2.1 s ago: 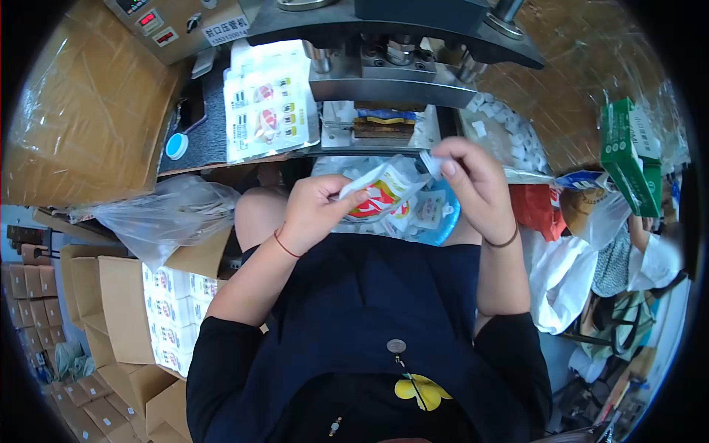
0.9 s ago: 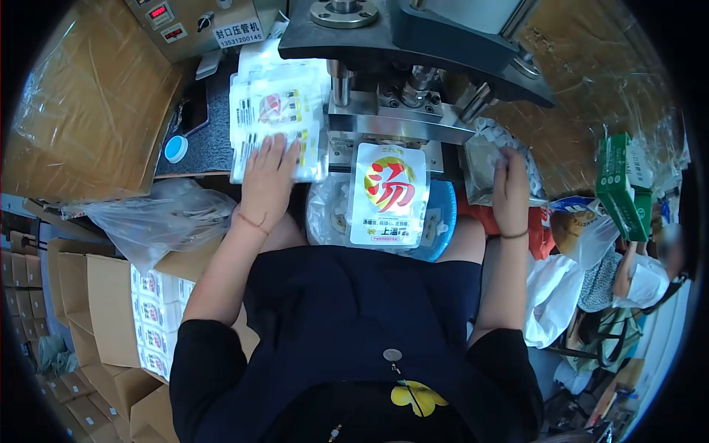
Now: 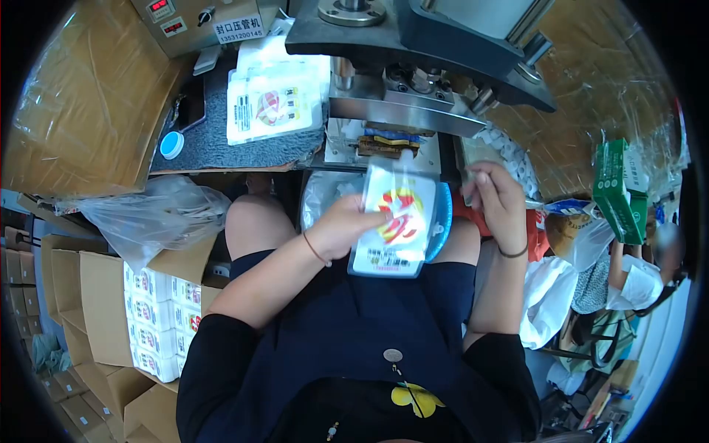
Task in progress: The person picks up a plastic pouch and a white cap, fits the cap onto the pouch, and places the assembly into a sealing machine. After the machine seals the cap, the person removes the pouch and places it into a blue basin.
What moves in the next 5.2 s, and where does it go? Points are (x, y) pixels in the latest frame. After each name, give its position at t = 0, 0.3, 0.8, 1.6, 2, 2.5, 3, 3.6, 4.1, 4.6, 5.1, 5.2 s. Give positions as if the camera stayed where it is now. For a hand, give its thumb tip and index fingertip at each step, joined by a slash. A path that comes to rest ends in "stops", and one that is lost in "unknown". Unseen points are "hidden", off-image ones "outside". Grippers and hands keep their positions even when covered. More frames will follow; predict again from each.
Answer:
printed plastic pouch: (395, 219) (387, 196) (387, 196) hidden hidden hidden hidden hidden hidden hidden hidden hidden
printed plastic pouch: (274, 110) (274, 110) (312, 162) (413, 246) (387, 196) (388, 195) hidden hidden hidden hidden hidden hidden
printed plastic pouch: hidden hidden (272, 110) (272, 110) (272, 110) (280, 158) (388, 222) (389, 198) (388, 195) hidden hidden hidden
printed plastic pouch: hidden hidden hidden hidden hidden (271, 109) (271, 109) (271, 109) (275, 158) (401, 230) (389, 195) (390, 196)
white spout cap: (469, 183) (437, 207) (413, 210) (442, 195) hidden hidden hidden hidden hidden hidden hidden hidden
white spout cap: hidden hidden hidden hidden hidden (509, 175) (413, 174) hidden hidden hidden hidden hidden
white spout cap: hidden hidden hidden hidden hidden hidden hidden hidden (506, 178) (430, 188) hidden hidden
left hand: (392, 216)/(399, 211) (359, 161)/(351, 157) (298, 176)/(299, 171) (406, 244)/(412, 244) (385, 201)/(393, 191) (296, 171)/(298, 147) (383, 220)/(378, 227) (386, 191)/(392, 184) (286, 171)/(285, 153) (391, 228)/(396, 231) (387, 189)/(393, 182) (383, 183)/(387, 170)
right hand: (468, 182)/(463, 174) (436, 219)/(436, 199) (414, 216)/(413, 202) (447, 190)/(442, 185) (480, 166)/(480, 155) (496, 173)/(500, 165) (412, 182)/(419, 173) (477, 161)/(479, 155) (498, 172)/(498, 167) (432, 175)/(432, 174) (475, 161)/(476, 152) (475, 162)/(477, 154)

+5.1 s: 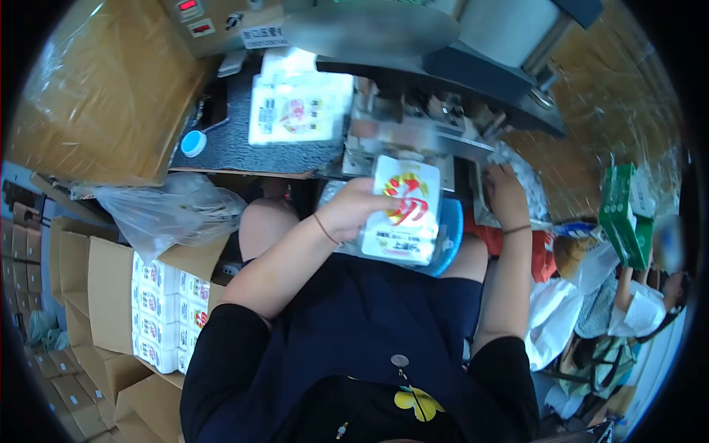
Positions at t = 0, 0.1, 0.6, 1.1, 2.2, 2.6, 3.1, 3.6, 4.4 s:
printed plastic pouch: (292, 115) (292, 115) (309, 165) (412, 251) (394, 225) (400, 211) (404, 202) stops
printed plastic pouch: hidden hidden hidden hidden hidden hidden hidden (206, 209) (185, 196)
white spout cap: hidden hidden (509, 190) (443, 208) (411, 176) (406, 153) (411, 168) (417, 182) (417, 182)
left hand: (401, 204)/(408, 197) (398, 197)/(403, 185) (296, 183)/(300, 164) (405, 247)/(406, 252) (393, 228)/(400, 219) (400, 194)/(407, 192) (304, 196)/(303, 194) (212, 213)/(213, 211) (183, 227)/(178, 225)
right hand: (488, 180)/(489, 172) (488, 182)/(490, 173) (505, 191)/(507, 181) (451, 204)/(448, 197) (495, 185)/(497, 171) (502, 183)/(505, 169) (499, 185)/(508, 170) (501, 179)/(506, 169) (509, 184)/(522, 173)

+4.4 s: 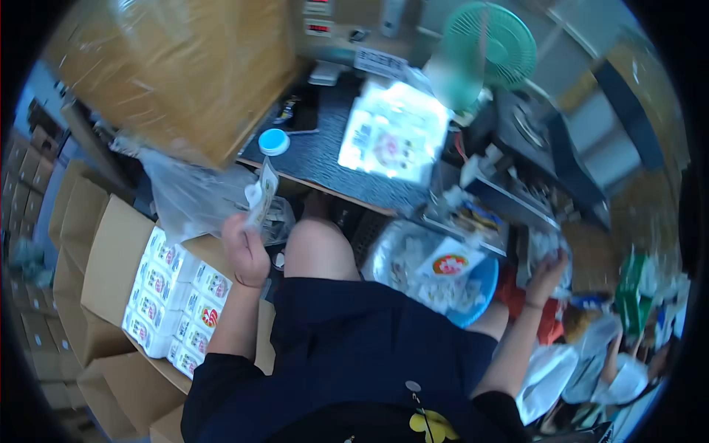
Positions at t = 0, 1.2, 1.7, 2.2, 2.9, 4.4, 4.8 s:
printed plastic pouch: (261, 195) (437, 278) (437, 278) hidden hidden hidden hidden
clear plastic bag of pouches: (423, 274) (423, 274) (457, 286) (495, 325) (463, 307) (465, 308) (458, 302)
left hand: (255, 227)/(250, 224) (368, 250)/(364, 257) (425, 271)/(417, 286) (469, 339)/(469, 341) (436, 298)/(439, 305) (439, 305)/(439, 308) (425, 306)/(427, 306)
right hand: (548, 256)/(560, 248) (495, 284)/(491, 282) (482, 294)/(481, 293) (487, 292)/(483, 292) (445, 309)/(446, 304) (443, 305)/(446, 300) (438, 303)/(438, 291)

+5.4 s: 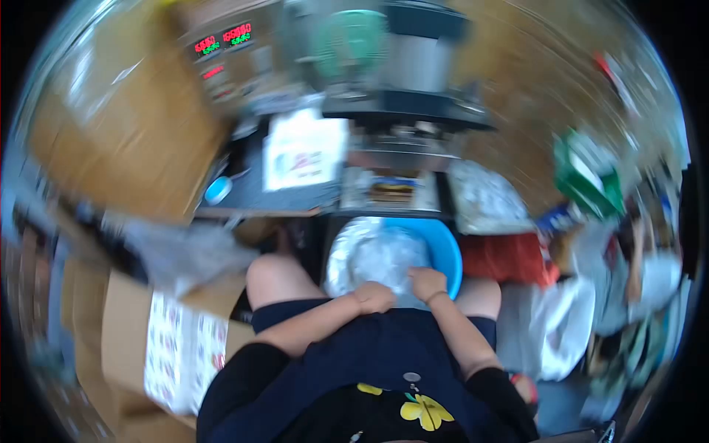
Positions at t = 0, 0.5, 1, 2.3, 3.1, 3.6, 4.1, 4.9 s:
clear plastic bag of pouches: (385, 264) (368, 274) (184, 312) hidden hidden hidden hidden hidden
clear plastic liner bag: hidden hidden hidden (375, 261) (375, 261) (372, 252) (394, 263) (375, 255)
left hand: (387, 306)/(382, 306) (397, 314)/(394, 302) (133, 312)/(141, 308) (332, 261)/(342, 268) (317, 253)/(314, 257) (351, 241)/(354, 251) (374, 259)/(376, 259) (391, 265)/(381, 271)
right hand: (413, 278)/(414, 279) (393, 301)/(390, 298) (413, 249)/(411, 250) (443, 249)/(448, 252) (442, 247)/(449, 250) (364, 286)/(372, 281) (443, 256)/(440, 259) (391, 275)/(393, 270)

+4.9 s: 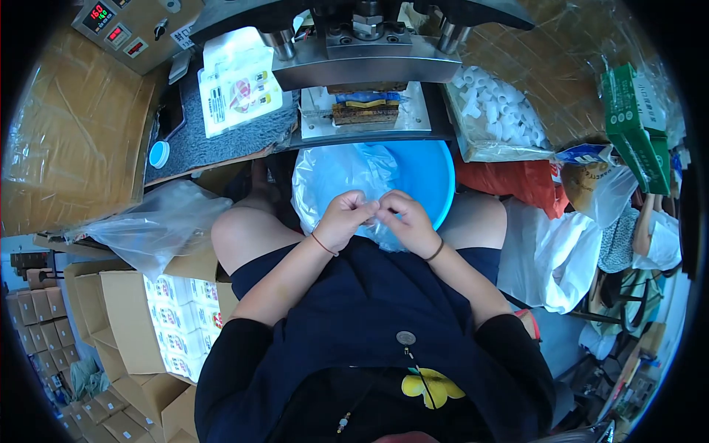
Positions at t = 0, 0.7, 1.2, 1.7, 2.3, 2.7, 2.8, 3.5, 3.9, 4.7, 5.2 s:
printed plastic pouch: (240, 95) (240, 95) (240, 95) (240, 95) (240, 95) (240, 95) (240, 95) (260, 126) (348, 167) (365, 200) (361, 165)
white spout cap: hidden hidden hidden hidden hidden hidden hidden (468, 111) (403, 142) (374, 138) (362, 100)
clear plastic liner bag: (354, 190) (388, 194) (364, 182) (357, 181) (358, 242) (298, 178) stops
left hand: (375, 204)/(364, 213) (284, 191)/(295, 179) (290, 143)/(289, 132) (283, 213)/(285, 203) (314, 259)/(321, 251) (325, 247)/(326, 240) (321, 245)/(318, 239) (278, 152)/(269, 122) (334, 180)/(334, 178) (366, 225)/(376, 207) (361, 176)/(370, 163)
right hand: (377, 218)/(379, 210) (493, 184)/(491, 185) (454, 162)/(456, 150) (435, 227)/(441, 199) (425, 263)/(428, 252) (418, 239)/(416, 231) (419, 248)/(418, 243) (473, 117)/(470, 101) (408, 136)/(410, 129) (410, 216)/(408, 208) (406, 253)/(403, 243)

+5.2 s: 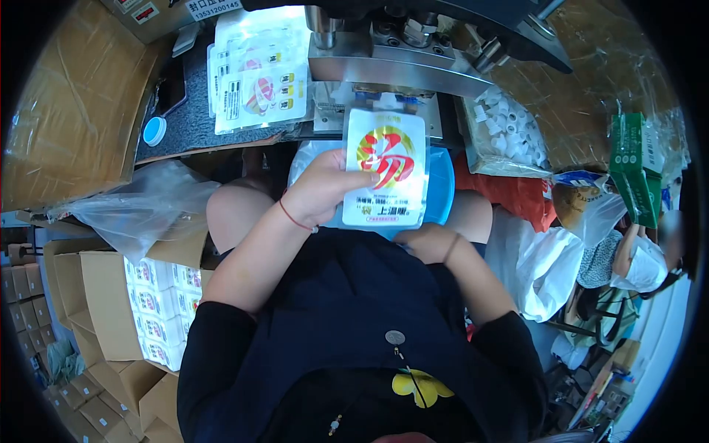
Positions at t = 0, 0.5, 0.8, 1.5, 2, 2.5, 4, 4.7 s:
printed plastic pouch: (261, 96) (261, 96) (275, 121) (413, 212) (385, 163) (381, 164) (381, 164) hidden
printed plastic pouch: hidden hidden (252, 73) (252, 73) (252, 73) (260, 122) (412, 219) (397, 198)
white spout cap: hidden hidden (486, 109) (435, 164) hidden hidden (387, 170) hidden
white spout cap: hidden hidden hidden hidden hidden (506, 136) (437, 184) (416, 144)
left hand: (378, 178)/(386, 165) (337, 139)/(329, 124) (275, 142)/(277, 112) (397, 215)/(405, 217) (382, 172)/(389, 157) (287, 142)/(285, 113) (409, 209)/(414, 217) (394, 208)/(404, 198)
right hand: (402, 254)/(399, 244) (479, 116)/(478, 105) (487, 114)/(489, 102) (440, 159)/(440, 154) (482, 133)/(482, 120) (503, 133)/(511, 134) (435, 179)/(436, 167) (484, 129)/(482, 112)

